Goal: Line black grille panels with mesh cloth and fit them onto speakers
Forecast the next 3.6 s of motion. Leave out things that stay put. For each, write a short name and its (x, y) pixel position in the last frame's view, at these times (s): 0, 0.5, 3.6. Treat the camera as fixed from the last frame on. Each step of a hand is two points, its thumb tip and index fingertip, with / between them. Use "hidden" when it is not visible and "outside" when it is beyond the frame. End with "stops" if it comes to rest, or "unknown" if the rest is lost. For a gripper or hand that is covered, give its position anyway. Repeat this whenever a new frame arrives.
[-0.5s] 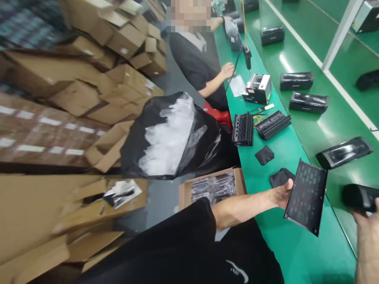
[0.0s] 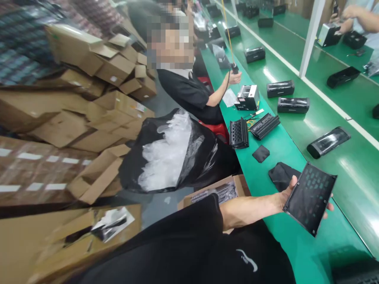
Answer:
black grille panel with mesh lining: (310, 198) (332, 231) hidden
black speaker: (352, 204) (371, 282) (282, 263)
left hand: (308, 176)/(334, 198) (324, 225)/(350, 236) (307, 250)/(316, 207)

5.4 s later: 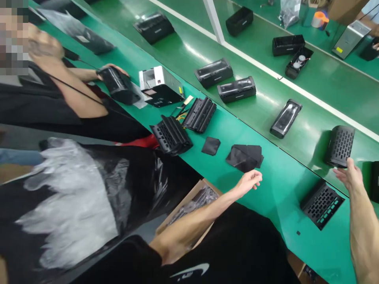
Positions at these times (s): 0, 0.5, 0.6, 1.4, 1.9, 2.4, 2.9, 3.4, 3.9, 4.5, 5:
black perforated grille panel: (322, 204) (322, 204) (322, 204) (322, 204) (322, 204) (322, 204) (284, 188) (280, 191) (277, 193) (278, 192) (273, 199)
black mesh cloth: hidden hidden hidden (246, 157) (252, 168) (289, 170) (275, 203) (275, 204) (285, 191) (278, 191) (272, 201)
left hand: (262, 177)/(260, 178) (265, 182)/(260, 186) (262, 180)/(257, 185) (235, 160)/(236, 159) (251, 161)/(251, 169) (244, 161)/(244, 162) (268, 183)/(268, 187) (271, 186)/(267, 186) (269, 181)/(271, 181) (272, 174)/(276, 170) (272, 183)/(266, 179)

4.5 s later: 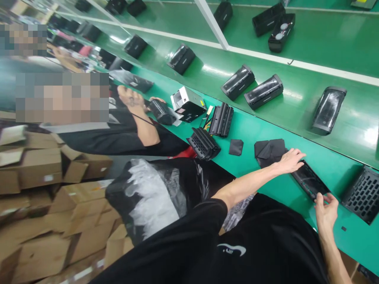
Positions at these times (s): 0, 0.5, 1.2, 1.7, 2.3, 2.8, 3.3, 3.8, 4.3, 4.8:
black perforated grille panel: (311, 181) (307, 192) (317, 221) (326, 230) (330, 234) (331, 237) (329, 236) (329, 229) (328, 211) (325, 200)
black mesh cloth: (312, 181) (307, 190) (317, 214) (324, 222) (327, 225) (327, 228) (326, 228) (327, 221) (326, 206) (324, 195)
left hand: (302, 164)/(305, 158) (303, 172)/(296, 169) (298, 197)/(301, 179) (303, 208)/(310, 187) (303, 211)/(314, 191) (303, 218)/(315, 195) (304, 217)/(314, 195) (303, 211)/(312, 189) (317, 208)/(306, 162) (294, 172)/(298, 157)
right hand: (319, 194)/(325, 193) (326, 194)/(325, 196) (338, 226)/(345, 227) (346, 237)/(352, 235) (351, 236)/(356, 241) (351, 237)/(355, 238) (350, 233)/(354, 237) (351, 234)/(352, 231) (345, 221)/(344, 219) (346, 216)/(349, 215)

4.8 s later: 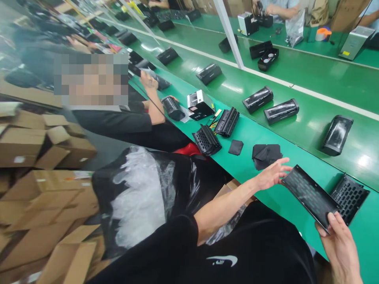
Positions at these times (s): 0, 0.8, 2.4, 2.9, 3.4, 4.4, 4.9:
black speaker: (337, 135) (333, 133) (324, 161) (330, 189) (324, 187) (318, 185) (344, 143)
black perforated grille panel: (310, 196) (286, 160) (322, 164) hidden hidden hidden (347, 142)
black mesh cloth: (310, 196) (280, 153) hidden hidden hidden hidden hidden
left hand: (285, 168)/(290, 161) (263, 145)/(293, 149) (317, 162)/(318, 144) (296, 175)/(320, 134) (302, 172)/(315, 147) (300, 165)/(301, 151) (285, 139)/(285, 138)
right hand: (328, 213)/(332, 215) (338, 136)/(345, 142) (315, 192)/(358, 164) unknown

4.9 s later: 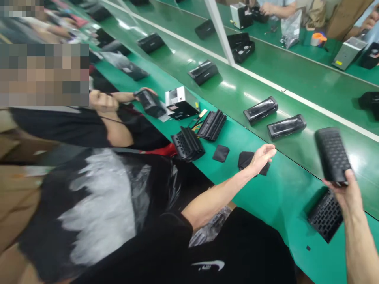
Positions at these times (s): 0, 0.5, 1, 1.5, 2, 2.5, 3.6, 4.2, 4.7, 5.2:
black speaker: (332, 156) hidden hidden hidden (362, 166) stops
black perforated grille panel: (335, 154) hidden hidden hidden (366, 165) stops
black perforated grille panel: (326, 215) (326, 215) (326, 215) (326, 215) (326, 215) (326, 215) (343, 225) (349, 262) (316, 264) outside
black mesh cloth: hidden (258, 166) (260, 171) (290, 183) (298, 193) (303, 200) (320, 215) (315, 227) (304, 227) (309, 243)
black mesh cloth: hidden hidden (254, 175) (265, 176) (276, 193) (277, 176) (283, 177) stops
left hand: (275, 151)/(275, 149) (247, 166)/(246, 163) (257, 166)/(257, 173) (263, 164)/(260, 172) (295, 187)/(292, 189) (295, 186)/(298, 179) (332, 205)/(336, 200) (316, 208)/(312, 202) unknown

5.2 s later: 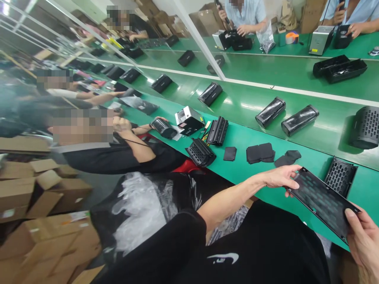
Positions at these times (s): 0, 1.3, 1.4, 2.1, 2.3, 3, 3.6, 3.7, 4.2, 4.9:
black perforated grille panel: (323, 204) (324, 201) (323, 201) (321, 204) (320, 203) (320, 204) (320, 207) (319, 204) (317, 202) (315, 204)
black mesh cloth: (323, 204) (324, 201) (323, 201) (321, 204) (320, 203) (320, 204) (321, 207) (319, 204) (318, 202) (315, 204)
left hand: (302, 191)/(308, 174) (308, 199)/(309, 182) (308, 199)/(309, 181) (305, 201)/(307, 185) (303, 197)/(306, 182) (304, 199)/(305, 186) (308, 189)/(307, 186) (307, 188)/(307, 185) (305, 187)/(305, 184) (302, 180)/(300, 181)
right hand: (345, 209)/(343, 205) (339, 214)/(352, 197) (339, 213)/(352, 198) (330, 215)/(346, 200) (331, 214)/(344, 200) (328, 220)/(337, 213) (334, 222)/(352, 216) (332, 227)/(348, 219) (340, 222)/(345, 217) (337, 215)/(343, 220)

